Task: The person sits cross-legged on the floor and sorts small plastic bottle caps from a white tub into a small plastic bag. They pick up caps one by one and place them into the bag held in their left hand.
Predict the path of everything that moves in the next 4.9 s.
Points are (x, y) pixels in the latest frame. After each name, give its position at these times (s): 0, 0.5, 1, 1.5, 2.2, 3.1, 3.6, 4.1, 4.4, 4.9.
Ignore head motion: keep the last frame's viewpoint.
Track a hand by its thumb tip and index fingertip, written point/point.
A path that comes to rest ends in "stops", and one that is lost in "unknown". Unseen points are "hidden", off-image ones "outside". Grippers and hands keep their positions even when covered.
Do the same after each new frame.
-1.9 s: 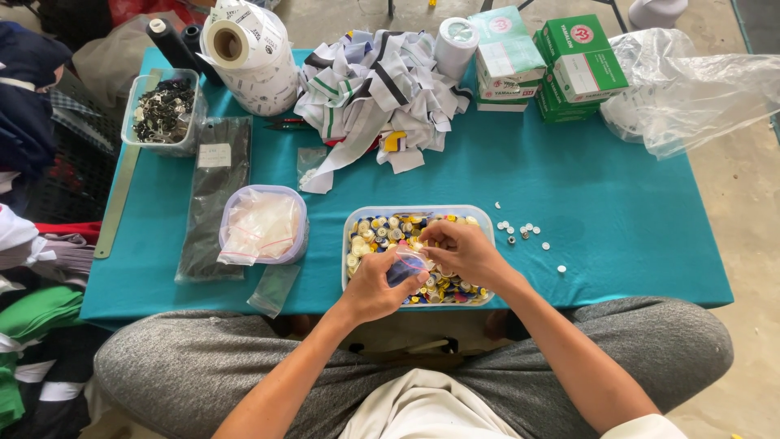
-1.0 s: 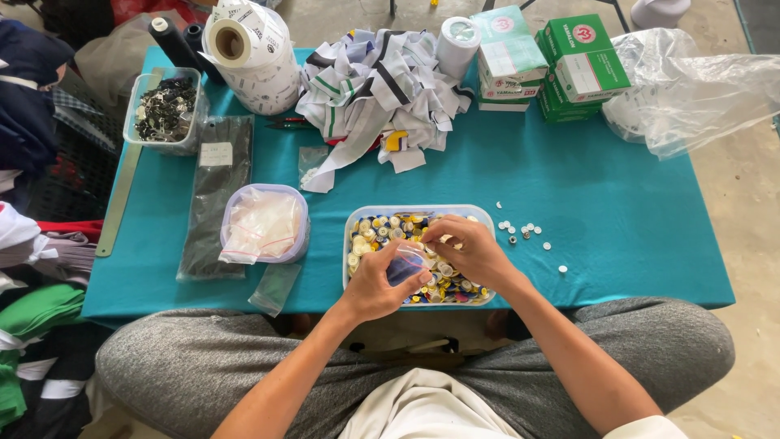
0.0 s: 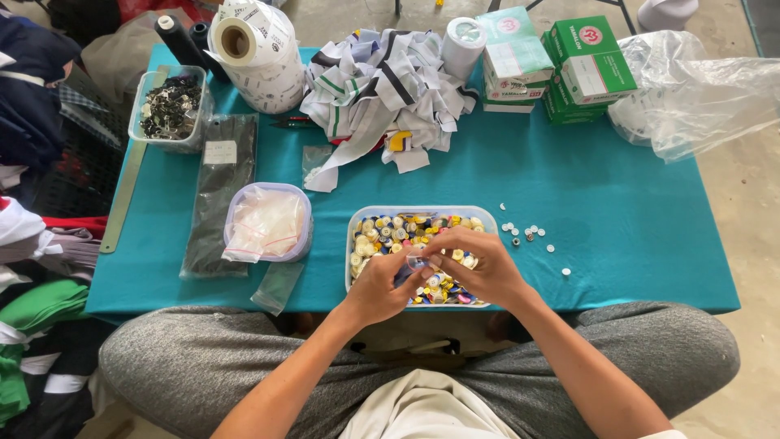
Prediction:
small clear zip bag of blue caps: (411, 266) (416, 262) (415, 262) (413, 260) (412, 260) (405, 248) (399, 239) (401, 246) (411, 254) (411, 261)
left hand: (434, 271)/(429, 272) (436, 272)/(422, 267) (435, 276)/(420, 269) (435, 263)/(420, 273) (431, 265)/(426, 269) (422, 253)/(419, 254) (420, 253)/(403, 243) (423, 250)/(407, 253) (431, 261)/(418, 259) (432, 267)/(423, 264)
right hand: (433, 258)/(421, 250) (433, 261)/(424, 255) (437, 265)/(419, 253) (435, 264)/(415, 247) (434, 264)/(417, 251) (443, 245)/(427, 229) (426, 252)/(422, 245) (430, 250)/(425, 249) (434, 248)/(429, 242) (430, 258)/(422, 256)

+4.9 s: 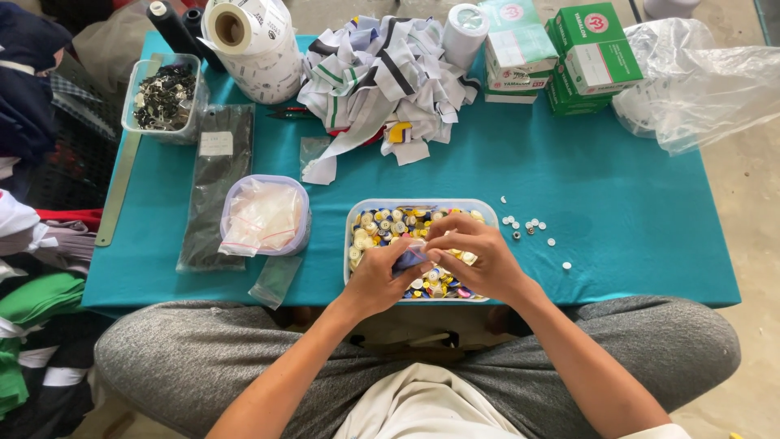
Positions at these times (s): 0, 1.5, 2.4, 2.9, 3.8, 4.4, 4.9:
right hand: (431, 254)/(423, 251) (464, 250)/(455, 246) (446, 246)/(432, 237) (431, 257)/(417, 252) (432, 264)/(418, 259) (451, 239)/(438, 237) (449, 271)/(444, 244)

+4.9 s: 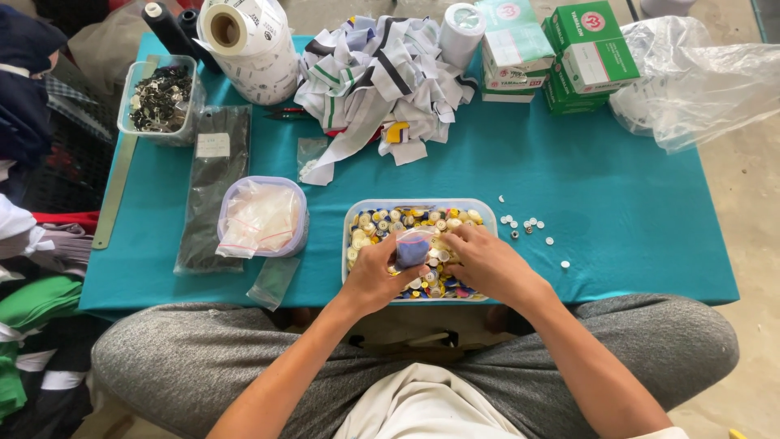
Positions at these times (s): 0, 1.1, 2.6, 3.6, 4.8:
left hand: (428, 268)/(418, 248) (423, 259)/(417, 248) (420, 250)/(413, 225) (437, 269)/(432, 256) (424, 249)/(414, 238)
right hand: (448, 269)/(442, 242) (446, 238)/(436, 219) (445, 253)/(440, 249) (436, 255)/(428, 248) (453, 243)/(439, 236)

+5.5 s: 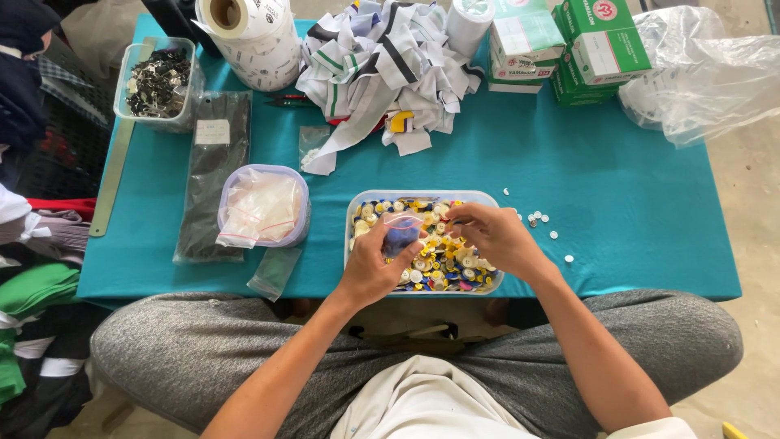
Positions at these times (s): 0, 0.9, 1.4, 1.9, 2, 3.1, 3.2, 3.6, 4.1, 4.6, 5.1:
small clear zip bag of blue caps: (401, 235) (403, 236) (402, 237) (403, 245) (407, 248) (415, 247) (416, 250) (414, 250) (417, 248) (416, 248) (419, 255)
left hand: (421, 242)/(414, 231) (420, 241)/(411, 236) (421, 241)/(411, 234) (429, 254)/(412, 237) (433, 256)/(419, 242) (433, 255)/(425, 252) (433, 258)/(426, 250) (431, 259)/(431, 257) (429, 256)/(440, 250) (427, 261)/(436, 245) (432, 272)/(433, 251)
right hand: (462, 232)/(448, 218) (449, 238)/(443, 229) (451, 234)/(437, 224) (463, 230)/(441, 218) (457, 231)/(442, 216) (437, 248)/(421, 238) (437, 254)/(416, 241) (432, 256)/(413, 252) (436, 253)/(422, 249) (438, 250)/(425, 246) (435, 259)/(420, 250)

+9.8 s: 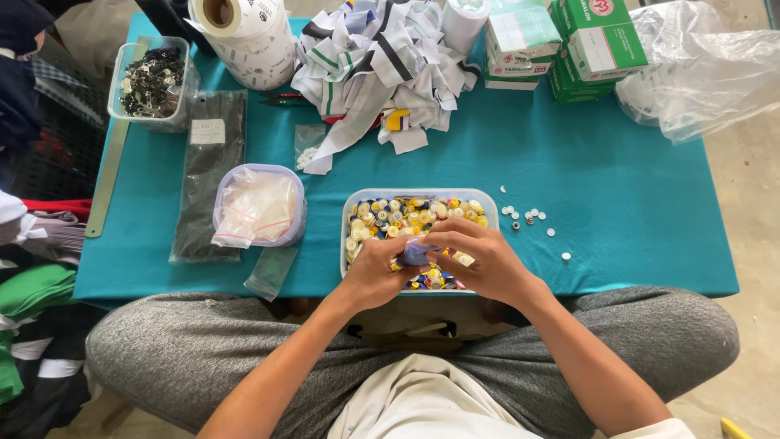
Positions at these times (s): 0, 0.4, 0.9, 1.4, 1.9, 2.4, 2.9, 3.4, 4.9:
left hand: (424, 268)/(432, 247) (435, 273)/(439, 238) (426, 270)/(432, 255) (424, 270)/(431, 254) (425, 269)/(433, 257) (428, 264)/(427, 256) (430, 267)/(432, 260) (426, 266)/(426, 261) (441, 259)/(424, 251)
right hand: (434, 257)/(416, 244) (434, 253)/(417, 240) (431, 260)/(413, 248) (430, 262)/(412, 249) (432, 259)/(415, 245) (430, 262)/(409, 249) (432, 261)/(410, 247) (434, 262)/(411, 251) (455, 239)/(442, 233)

